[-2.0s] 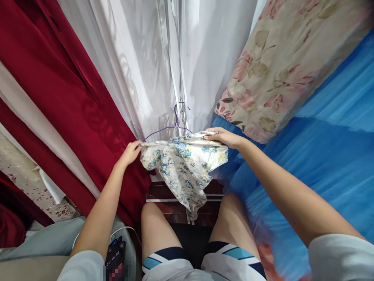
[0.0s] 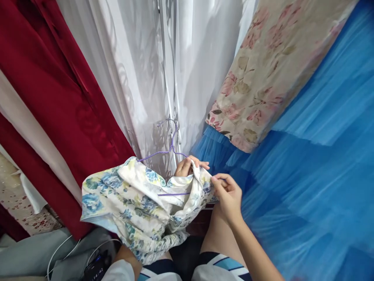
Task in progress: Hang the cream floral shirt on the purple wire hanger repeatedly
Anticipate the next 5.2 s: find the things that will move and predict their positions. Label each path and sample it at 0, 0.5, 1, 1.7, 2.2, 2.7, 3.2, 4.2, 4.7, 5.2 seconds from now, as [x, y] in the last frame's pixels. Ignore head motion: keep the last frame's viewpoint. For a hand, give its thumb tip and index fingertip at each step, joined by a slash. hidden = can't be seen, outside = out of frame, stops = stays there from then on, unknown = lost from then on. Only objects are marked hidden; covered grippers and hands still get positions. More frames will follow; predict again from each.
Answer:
cream floral shirt: [146, 207] [176, 180] [187, 188] [172, 178] [190, 173] [186, 174] [182, 176] [208, 176] [211, 214] [170, 187]
purple wire hanger: [171, 165] [176, 154] [179, 146] stops
right hand: [215, 180]/[215, 179] [232, 160]/[225, 168] [231, 156]/[228, 154] [180, 183]/[182, 188] [181, 188]/[186, 198] [183, 142]/[184, 146] [184, 159]/[188, 165] [197, 190]/[197, 190] [219, 198]/[221, 202] [193, 179]/[187, 167]

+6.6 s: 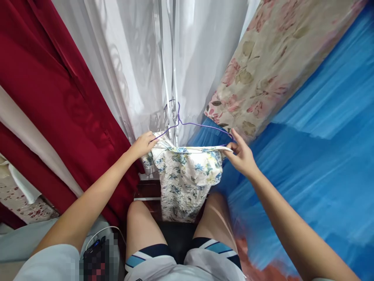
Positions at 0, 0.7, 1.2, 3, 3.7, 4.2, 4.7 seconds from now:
cream floral shirt: [184, 176] [186, 172] [175, 169] [162, 175] [167, 173] [175, 172] [170, 175]
purple wire hanger: [184, 136] [176, 133] [176, 128] [165, 136] stops
left hand: [158, 141]/[153, 147] [147, 139]/[148, 140] [129, 145]/[131, 141] unknown

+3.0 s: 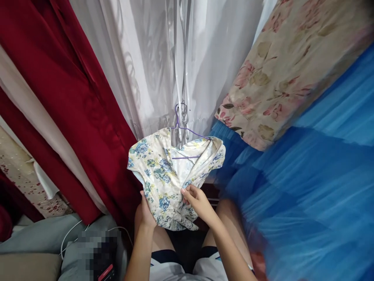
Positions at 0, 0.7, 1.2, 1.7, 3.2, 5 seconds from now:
cream floral shirt: [172, 178] [177, 177] [185, 176] [182, 179] [216, 213] [182, 174]
right hand: [184, 190]/[186, 197] [193, 198]/[195, 207] [186, 157]/[186, 164] [181, 148]/[183, 154] [218, 200]/[216, 197] [218, 145]/[222, 152]

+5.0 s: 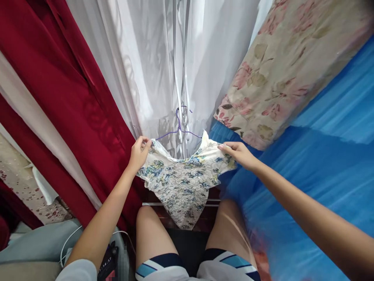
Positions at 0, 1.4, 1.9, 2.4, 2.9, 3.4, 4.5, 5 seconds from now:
cream floral shirt: [184, 176] [190, 175] [188, 175] [195, 178] [183, 180] [180, 176] [191, 169] [193, 173]
purple wire hanger: [179, 139] hidden hidden [200, 134] [193, 136] stops
right hand: [220, 145]/[223, 153] [243, 165]/[232, 159] [252, 146]/[241, 142] [251, 144]/[239, 143] [236, 183]/[238, 178] [193, 176]/[196, 187] [195, 141]/[195, 148] [195, 142]/[196, 148]

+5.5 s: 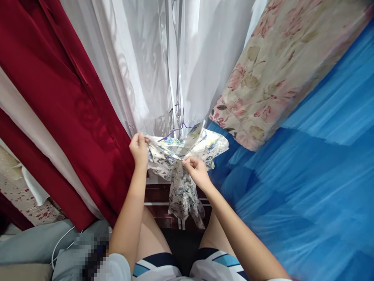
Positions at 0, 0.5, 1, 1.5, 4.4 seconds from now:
cream floral shirt: [186, 162] [199, 170] [203, 191] [198, 204] [189, 176]
left hand: [143, 136]/[147, 140] [169, 168]/[172, 171] [200, 174]/[203, 178] [177, 204]/[172, 205] [143, 156]/[142, 151]
right hand: [183, 162]/[188, 169] [205, 175]/[205, 183] [205, 178]/[199, 186] [203, 179]/[201, 177] unknown

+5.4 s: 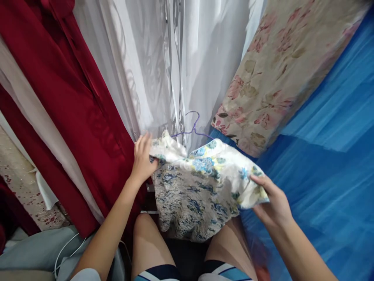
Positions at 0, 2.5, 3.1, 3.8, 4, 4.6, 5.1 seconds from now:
cream floral shirt: [199, 183] [174, 190] [176, 181] [179, 180] [176, 183] [169, 172] [186, 190]
purple wire hanger: [192, 138] [172, 147] stops
left hand: [157, 157]/[154, 137] [165, 211]/[167, 207] [172, 202]/[168, 195] [184, 199]/[186, 202] [169, 165]/[171, 158] [127, 152]/[132, 156] [171, 173]/[174, 176]
right hand: [245, 176]/[238, 164] [186, 191]/[187, 195] [182, 202]/[187, 210] [175, 148]/[176, 154] [177, 156]/[180, 163] [173, 178]/[177, 182] [187, 201]/[185, 192]

